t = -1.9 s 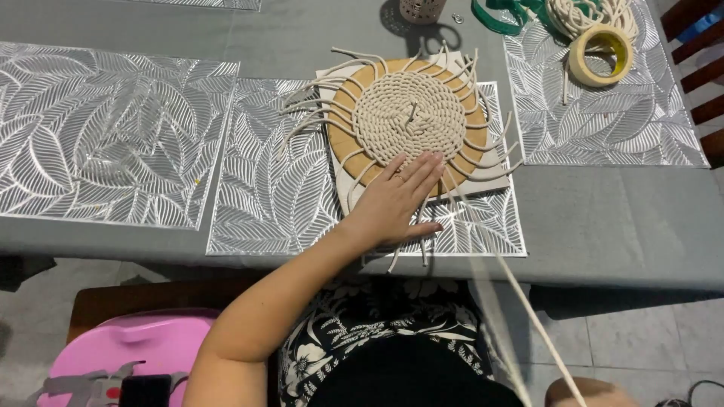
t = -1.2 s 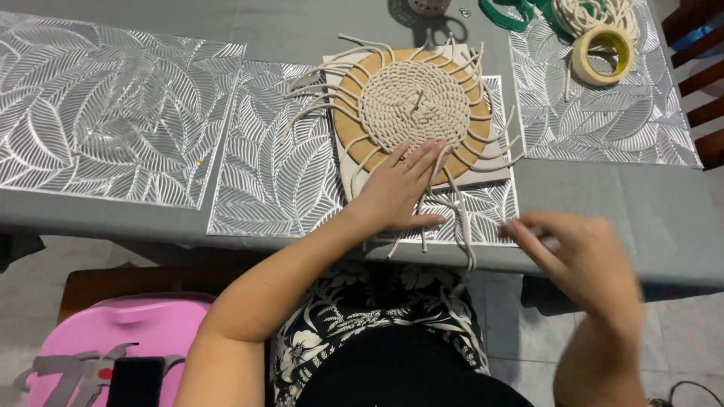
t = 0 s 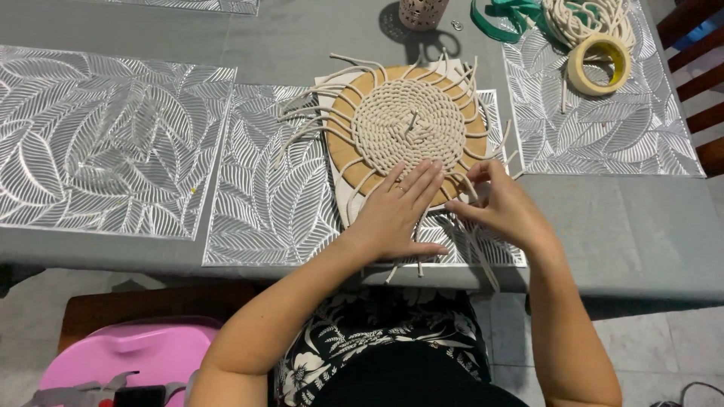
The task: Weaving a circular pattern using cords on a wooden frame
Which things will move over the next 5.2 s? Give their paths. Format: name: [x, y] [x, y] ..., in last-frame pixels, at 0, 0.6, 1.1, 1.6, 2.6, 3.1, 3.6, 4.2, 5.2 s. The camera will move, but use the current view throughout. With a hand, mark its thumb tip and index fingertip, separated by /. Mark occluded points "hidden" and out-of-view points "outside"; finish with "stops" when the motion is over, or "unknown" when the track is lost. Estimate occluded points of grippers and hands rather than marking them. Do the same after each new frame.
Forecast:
long cream weaving cords: [473, 226] [480, 220] [503, 155] [492, 144] [445, 193] [442, 201] [432, 202] [425, 206] [426, 207]
left hand: [446, 259]/[442, 178] [446, 257]/[442, 178] [439, 265]/[421, 186] [413, 252]/[384, 210] [382, 192]/[364, 170] [359, 202]/[349, 167] [356, 221]/[351, 172] [365, 192]/[355, 169] [381, 167]/[376, 182]
right hand: [448, 212]/[470, 182] [456, 213]/[462, 209] [478, 119]/[483, 111] [475, 132]/[484, 124] [432, 200]/[437, 199] [428, 213]/[430, 206] [400, 193]/[405, 182] [393, 194]/[389, 186] [395, 202]/[394, 195]

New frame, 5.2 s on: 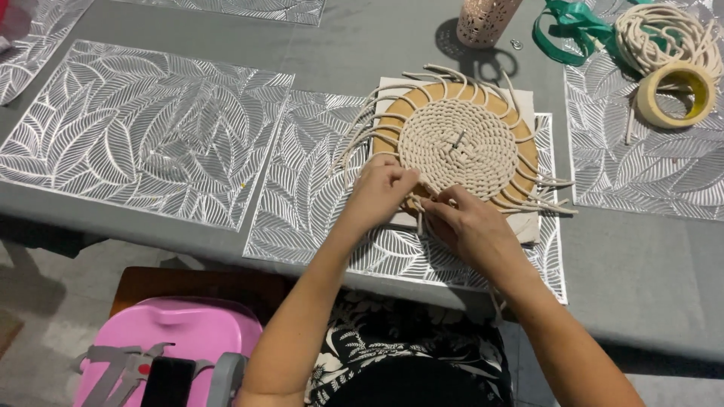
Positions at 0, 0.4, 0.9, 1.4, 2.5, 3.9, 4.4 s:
long cream weaving cords: [458, 226] [447, 207] [480, 255] [493, 285] [498, 305] [499, 280] [501, 287]
left hand: [417, 181]/[410, 195] [394, 203]/[376, 197] [404, 187]/[398, 186] [429, 194]/[417, 190] [391, 205]/[378, 219] [457, 210]/[456, 204] [452, 217]/[467, 209]
right hand: [427, 218]/[426, 211] [428, 206]/[445, 200] [437, 205]/[437, 197] [454, 218]/[442, 212] [450, 219]/[452, 209] [479, 229]/[469, 221] [477, 233]/[472, 228]

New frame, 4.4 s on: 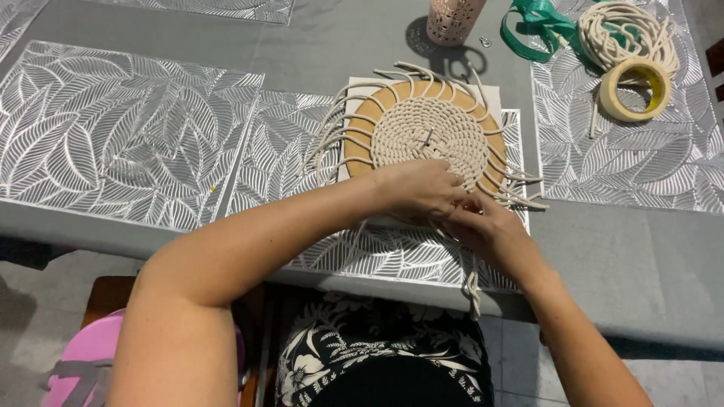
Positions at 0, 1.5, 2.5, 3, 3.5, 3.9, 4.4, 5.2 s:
long cream weaving cords: [473, 280] [471, 263] [496, 296] [499, 284] [499, 287] [499, 276] [490, 270] [518, 268]
left hand: [427, 213]/[441, 205] [418, 208]/[409, 206] [449, 206]/[450, 204] [427, 236]/[435, 220] [441, 227]/[425, 215] [433, 221]/[422, 214] [449, 226]/[447, 174] [450, 213]/[456, 175]
right hand: [449, 228]/[444, 223] [455, 207]/[452, 223] [469, 229]/[462, 222] [469, 225]/[457, 217] [451, 206]/[464, 199] [450, 199]/[459, 196] [455, 204]/[458, 208] [502, 204]/[481, 201]

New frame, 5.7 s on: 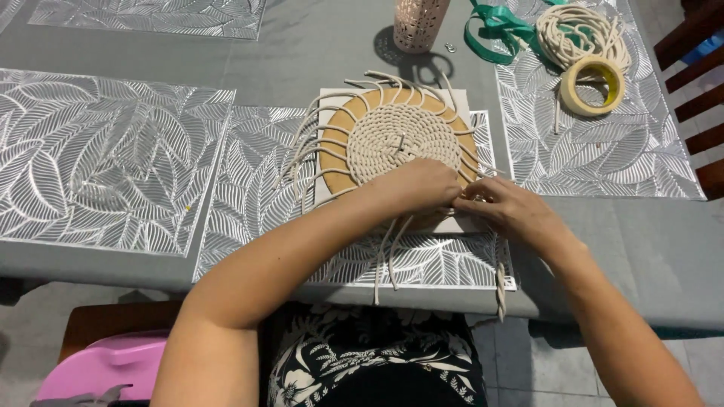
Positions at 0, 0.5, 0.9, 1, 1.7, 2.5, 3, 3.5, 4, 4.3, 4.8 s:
long cream weaving cords: [500, 266] [498, 265] [492, 263] [490, 258] [485, 257] [502, 200] [481, 201] [417, 221] [362, 192] [343, 302] [373, 331]
left hand: [442, 202]/[441, 201] [449, 196]/[449, 182] [428, 223]/[439, 223] [424, 240]/[440, 229] [447, 209]/[441, 191] [364, 250]/[357, 233] [344, 255]/[350, 235] [347, 199]/[340, 186] [359, 192]/[355, 187] [359, 194]/[357, 189] [340, 297]/[373, 281]
right hand: [478, 210]/[461, 205] [474, 214]/[462, 208] [457, 200]/[459, 196] [452, 198]/[455, 187] [453, 196]/[451, 177] [456, 123]/[456, 114] [466, 192]/[472, 185] [413, 237]/[415, 216] [361, 197]/[367, 190] [290, 296]/[288, 266] [403, 403]/[380, 397]

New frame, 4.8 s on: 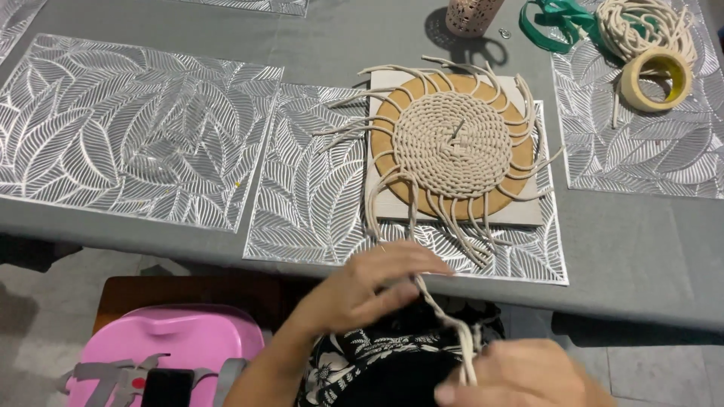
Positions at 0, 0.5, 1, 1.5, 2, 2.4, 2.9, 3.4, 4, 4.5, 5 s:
long cream weaving cords: [447, 319] [463, 299] [438, 260] [412, 237] [409, 243] [432, 301] [445, 280] [464, 296] [452, 267] [439, 263] [515, 302]
left hand: [420, 283]/[446, 269] [461, 309]/[458, 317] [362, 197]/[367, 215] [276, 160]/[286, 179] [391, 239]/[386, 250] [511, 396]/[527, 398] [451, 365]/[481, 371] [411, 183]/[409, 177] [408, 183]/[405, 176] [409, 178]/[400, 177] [407, 176]/[399, 173]
right hand: [478, 392]/[449, 385] [487, 316]/[487, 300] [561, 391]/[552, 390] unknown

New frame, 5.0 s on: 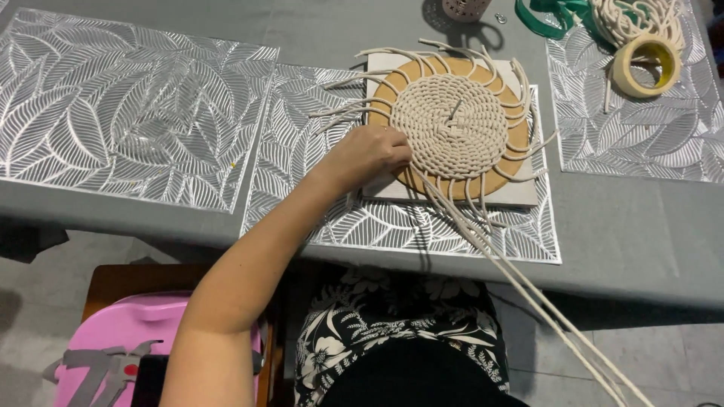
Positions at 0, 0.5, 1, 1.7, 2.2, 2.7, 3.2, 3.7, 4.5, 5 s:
long cream weaving cords: [515, 280] [447, 253] [455, 247] [470, 236] [472, 235] [489, 272] [496, 272] [496, 272] [496, 266] [494, 265]
left hand: [404, 161]/[396, 159] [410, 164]/[402, 159] [401, 167]/[394, 156] [398, 170]/[391, 161] [397, 171]/[390, 161] [398, 171]/[390, 164] [431, 175]/[421, 171] [435, 181]/[419, 176] [386, 179]/[373, 193] [426, 178]/[418, 177]
right hand: [679, 403]/[663, 401] [430, 206]/[441, 193] [420, 184]/[434, 183] [428, 166]/[441, 173] [415, 177]/[414, 177] [447, 189]/[439, 182] [455, 202]/[441, 190] [458, 206]/[445, 194] [462, 196]/[443, 182] [446, 182]/[453, 166]

